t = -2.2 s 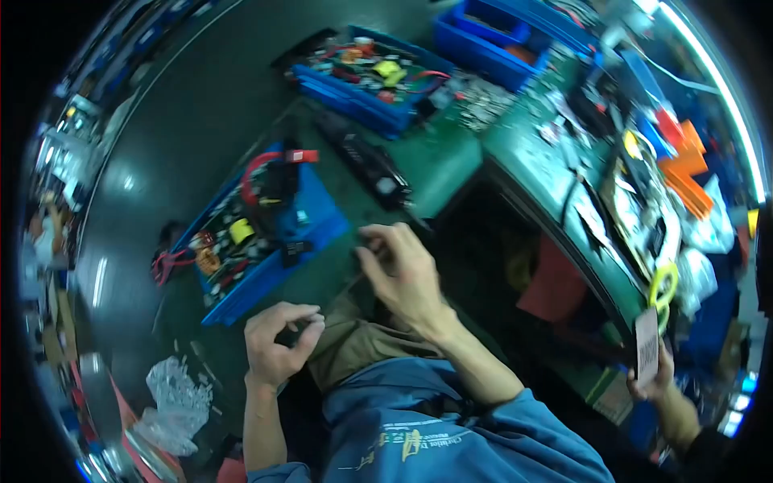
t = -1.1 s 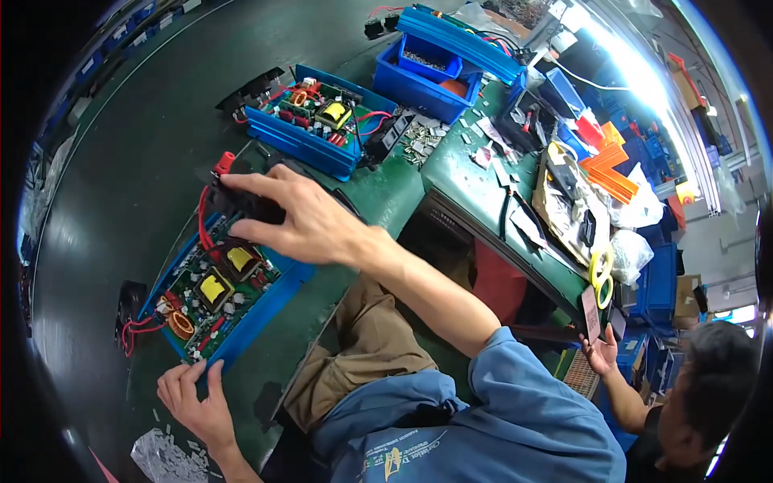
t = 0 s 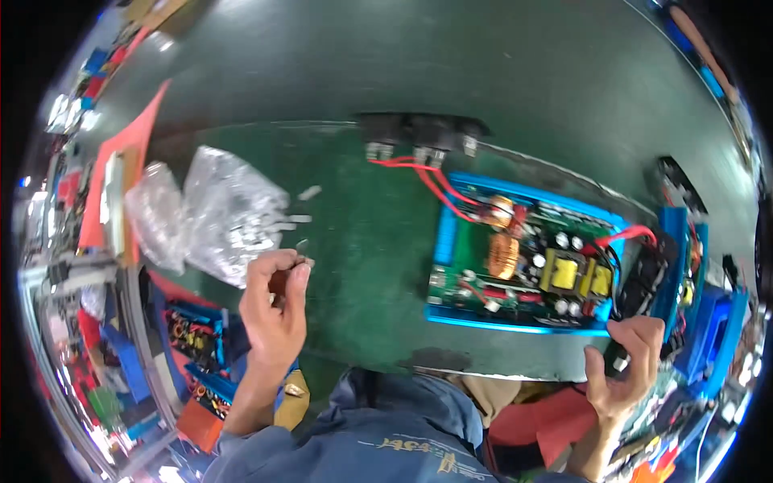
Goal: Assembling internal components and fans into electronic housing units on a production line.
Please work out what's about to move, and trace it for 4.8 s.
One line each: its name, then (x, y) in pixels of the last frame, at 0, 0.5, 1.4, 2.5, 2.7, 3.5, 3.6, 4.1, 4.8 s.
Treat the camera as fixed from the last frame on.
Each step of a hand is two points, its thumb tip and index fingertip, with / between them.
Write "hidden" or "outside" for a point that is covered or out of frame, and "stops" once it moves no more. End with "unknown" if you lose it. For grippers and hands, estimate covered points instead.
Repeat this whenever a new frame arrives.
black electric screwdriver: (637, 314) (637, 314) (637, 314) (489, 383) (496, 379) (497, 380) (497, 381) (498, 384) (514, 395)
metal tweezers: (296, 251) (286, 268) (462, 305) (465, 258) (472, 254) (483, 256) (483, 258) (468, 254) (498, 326)
left hand: (299, 270)/(287, 263) (276, 275)/(287, 263) (480, 336)/(481, 308) (506, 280)/(515, 270) (510, 277)/(516, 262) (518, 279)/(517, 260) (517, 280)/(517, 260) (502, 274)/(509, 263) (521, 320)/(539, 317)
right hand: (585, 349)/(610, 327) (325, 203)/(314, 189) (524, 352)/(528, 334) (462, 422)/(486, 395) (480, 417)/(488, 388) (500, 411)/(483, 384) (500, 412)/(482, 385) (509, 406)/(475, 389) (532, 416)/(472, 410)

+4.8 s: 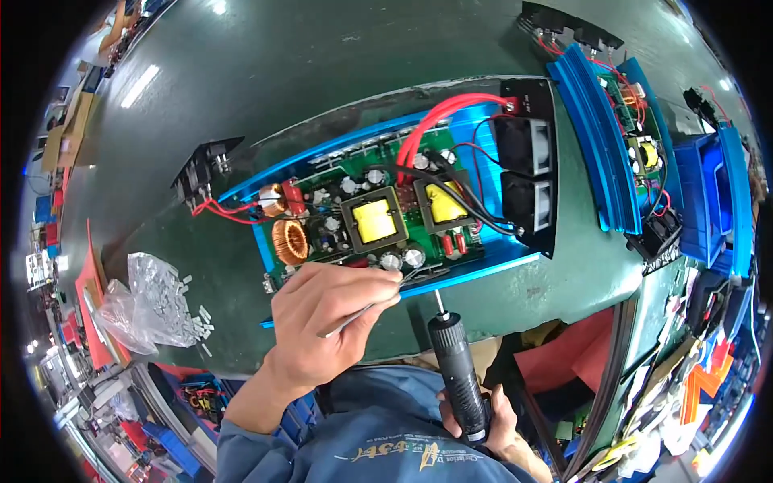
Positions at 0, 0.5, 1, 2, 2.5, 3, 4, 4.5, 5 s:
black electric screwdriver: (458, 372) (453, 371) (454, 373) (450, 371) (432, 374) (427, 370) (438, 370) (431, 372) (432, 372)
metal tweezers: (368, 308) (377, 359) (423, 322) (224, 309) stops
left hand: (383, 294)/(381, 288) (369, 322)/(386, 299) (397, 309)/(412, 279) (185, 285)/(178, 276) (232, 252)/(233, 233) (325, 252)/(327, 237) (374, 287)/(371, 276) (367, 285)/(369, 277) (358, 296)/(373, 286)
right hand: (498, 388)/(432, 394) (469, 406)/(438, 393) (489, 394)/(438, 392) (477, 400)/(445, 372) (445, 398)/(431, 369) (434, 396)/(424, 365) (475, 374)/(409, 384) (473, 397)/(425, 383) (474, 395)/(424, 388)

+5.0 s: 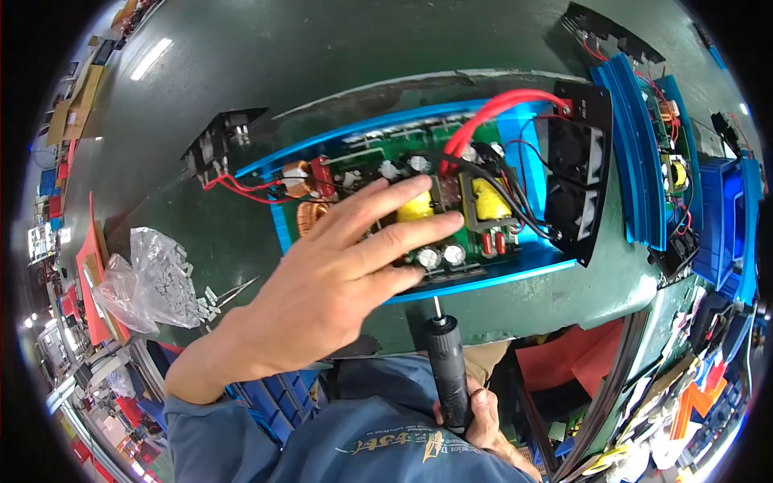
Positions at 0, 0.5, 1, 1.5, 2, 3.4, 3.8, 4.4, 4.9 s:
black electric screwdriver: (448, 368) (483, 367) (414, 356) (398, 348) (394, 342) (443, 366) (461, 359) (405, 362) (372, 355)
left hand: (386, 288)/(403, 279) (236, 247)/(229, 218) (169, 261)/(165, 250) (280, 243)/(286, 204) (339, 242)/(343, 231) (328, 300)/(340, 291) (264, 256)/(256, 237) (159, 273)/(156, 264) (274, 263)/(277, 246)
right hand: (487, 394)/(434, 382) (504, 390)/(461, 367) (447, 398)/(424, 370) (435, 394)/(419, 361) (432, 388)/(413, 359) (469, 393)/(430, 376) (484, 391)/(455, 369) (428, 401)/(420, 371) (406, 397)/(397, 368)

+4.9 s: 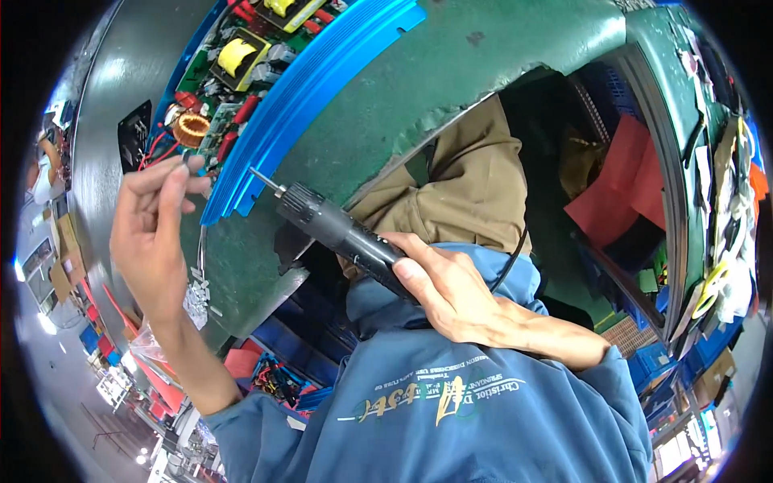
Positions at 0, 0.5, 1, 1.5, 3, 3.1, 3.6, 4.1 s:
open blue inverter housing with circuit board and black end panels: (266, 78) (266, 78) (266, 78) (266, 78) (266, 78) (252, 65) (131, 12) hidden
black electric screwdriver: (347, 239) (342, 231) (345, 248) (345, 247) (356, 242) (390, 225) hidden hidden
left hand: (173, 175)/(173, 164) (200, 175)/(198, 162) (227, 178)/(218, 171) (232, 174)/(225, 167) (256, 173)/(227, 151) (257, 162)/(227, 150) (148, 53)/(126, 47) (184, 218)/(169, 207)
right hand: (398, 265)/(381, 240) (394, 255)/(377, 232) (419, 258)/(392, 275) (423, 253)/(385, 280) (439, 246)/(401, 276) (468, 250)/(435, 249) unknown

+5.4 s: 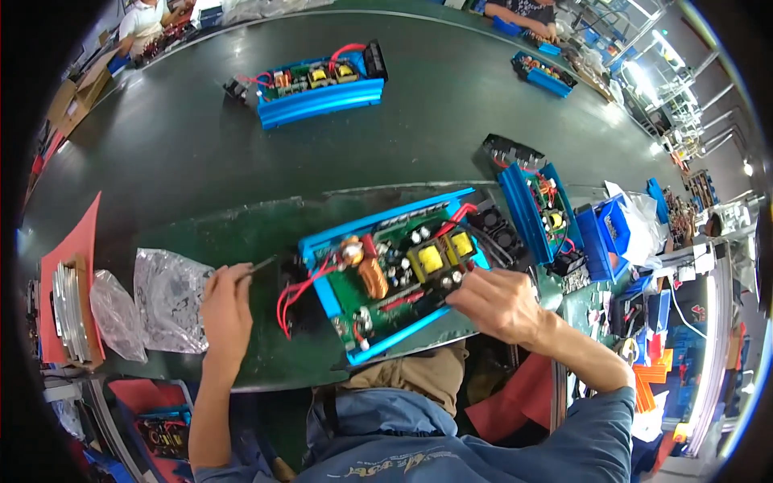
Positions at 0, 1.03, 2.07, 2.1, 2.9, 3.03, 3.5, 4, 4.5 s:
open blue inverter housing with circuit board and black end panels: (396, 273) (422, 233) (393, 255) (395, 254) (386, 261) (393, 253) (384, 257) stops
metal tweezers: (256, 267) (391, 197) hidden hidden (284, 319) (287, 319) (300, 318) (314, 316) (331, 311)
left hand: (245, 284)/(244, 273) (373, 210)/(396, 190) (405, 307)/(376, 296) (408, 306)/(381, 295) (301, 300)/(279, 276) (258, 292)/(240, 272) (184, 320)/(175, 311) (345, 309)/(339, 288) (310, 284)/(344, 291)
right hand: (458, 305)/(456, 300) (436, 365)/(438, 351) (536, 308)/(515, 278) (537, 287)/(517, 257) (479, 289)/(472, 278) (483, 285)/(478, 270) (476, 295)/(478, 282) (359, 330)/(363, 292) (416, 319)/(414, 306)

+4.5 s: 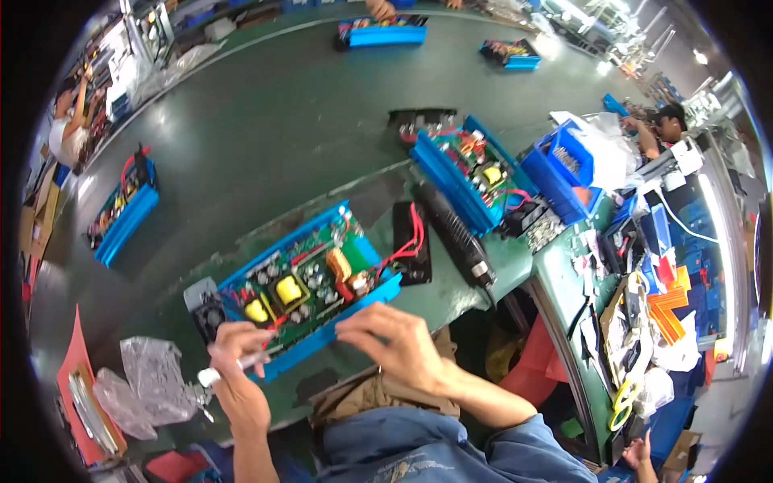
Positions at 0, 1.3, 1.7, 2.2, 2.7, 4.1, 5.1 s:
black electric screwdriver: (459, 239) (462, 267) (418, 378) (379, 382) (382, 389) (373, 392) (377, 393)
metal tweezers: (245, 362) (285, 341) (271, 336) (275, 331) (291, 346) hidden (328, 366)
left hand: (215, 344)/(264, 336) (292, 336)/(289, 328) (282, 328)/(277, 320) (287, 325)/(281, 315) (304, 338)/(297, 329) (286, 345)/(280, 331) (313, 355)/(313, 329)
right hand: (347, 343)/(340, 330) (468, 307)/(492, 271) (412, 428)/(419, 399) (383, 423)/(391, 387) (417, 394)/(386, 414) (386, 434)/(379, 425) (416, 402)/(384, 428)

